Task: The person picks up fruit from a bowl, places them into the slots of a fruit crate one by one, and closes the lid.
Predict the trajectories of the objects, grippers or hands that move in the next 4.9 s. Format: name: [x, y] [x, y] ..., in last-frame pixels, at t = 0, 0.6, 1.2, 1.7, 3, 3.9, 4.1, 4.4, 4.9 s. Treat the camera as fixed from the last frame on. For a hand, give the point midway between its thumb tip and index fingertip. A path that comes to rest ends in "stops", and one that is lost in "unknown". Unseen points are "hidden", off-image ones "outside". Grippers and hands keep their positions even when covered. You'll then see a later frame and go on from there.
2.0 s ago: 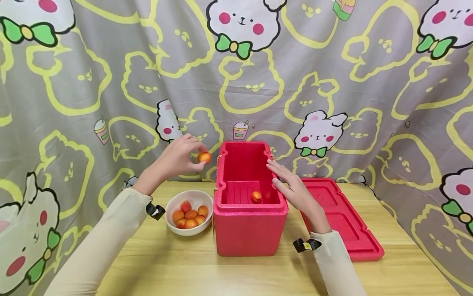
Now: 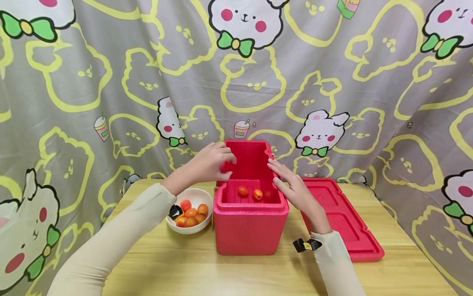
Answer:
yellow-orange apricot: [202, 210] [202, 210] [202, 210] [202, 210] [201, 207] [201, 205] [201, 204] [199, 200] [196, 187]
left hand: [232, 169] [221, 166] [207, 194] [204, 205] [203, 210] [200, 209] [201, 207] [201, 203] [196, 190]

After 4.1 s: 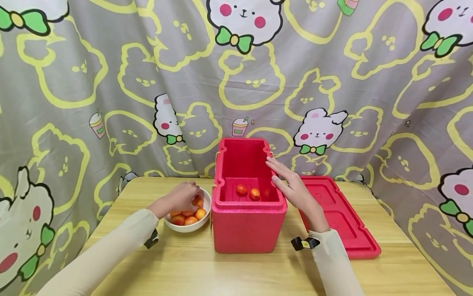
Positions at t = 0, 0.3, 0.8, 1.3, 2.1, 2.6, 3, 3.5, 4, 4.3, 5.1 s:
yellow-orange apricot: [199, 203] [197, 199] [194, 185] [200, 163] [220, 158] [226, 165] [227, 164] [228, 165] [232, 191] stops
left hand: [199, 206] [199, 202] [194, 188] [201, 164] [223, 158] [228, 165] [230, 167] [231, 168] [231, 167] [231, 167] [203, 180]

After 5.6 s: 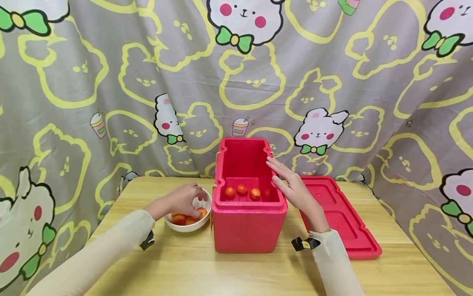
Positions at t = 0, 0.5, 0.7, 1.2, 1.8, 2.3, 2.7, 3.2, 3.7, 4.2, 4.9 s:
orange apricot: [202, 211] [201, 208] [200, 206] [199, 201] [198, 184] [203, 168] [211, 159] [223, 157] [228, 165] [228, 166] [246, 200]
left hand: [203, 209] [202, 209] [202, 208] [201, 203] [198, 186] [204, 170] [211, 160] [223, 158] [228, 165] stops

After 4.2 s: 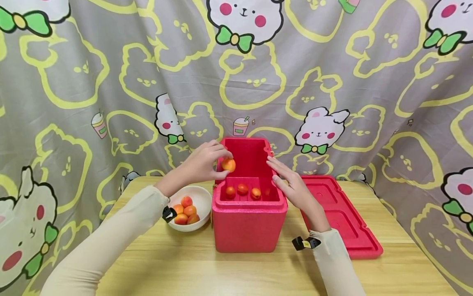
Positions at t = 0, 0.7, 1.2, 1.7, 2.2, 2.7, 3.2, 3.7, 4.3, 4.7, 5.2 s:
orange apricot: [228, 165] [246, 200] stops
red-orange apricot: [186, 201] [186, 201] [186, 201] [186, 201] [186, 201] [187, 200] [188, 200] [190, 193] [196, 168] [203, 152] [216, 142]
left hand: [230, 166] [229, 166] [224, 165] [202, 171] [192, 194] [188, 203] [188, 206] [193, 196] [197, 169] [203, 153] [217, 141]

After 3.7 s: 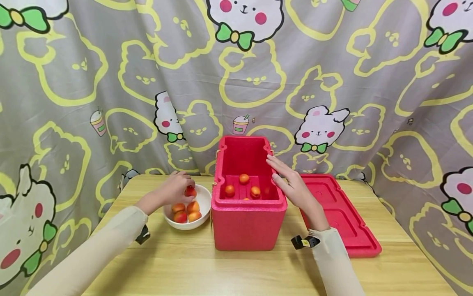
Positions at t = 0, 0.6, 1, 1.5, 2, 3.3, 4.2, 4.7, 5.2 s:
red-orange apricot: [190, 192] [196, 167] [202, 151] [216, 141] [234, 164] [231, 198] stops
left hand: [192, 194] [196, 168] [203, 151] [217, 140] [235, 164] [234, 167] [200, 181] [196, 200] [195, 208]

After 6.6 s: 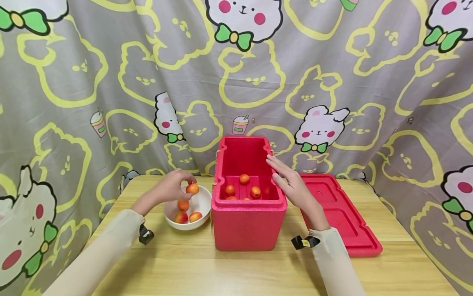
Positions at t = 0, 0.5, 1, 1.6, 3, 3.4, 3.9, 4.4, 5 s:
orange apricot: [192, 189] [194, 169] [202, 155] [222, 158] hidden hidden hidden hidden hidden
left hand: [192, 191] [194, 172] [202, 156] [223, 158] [238, 169] [232, 166] [214, 163] [198, 181] [188, 201]

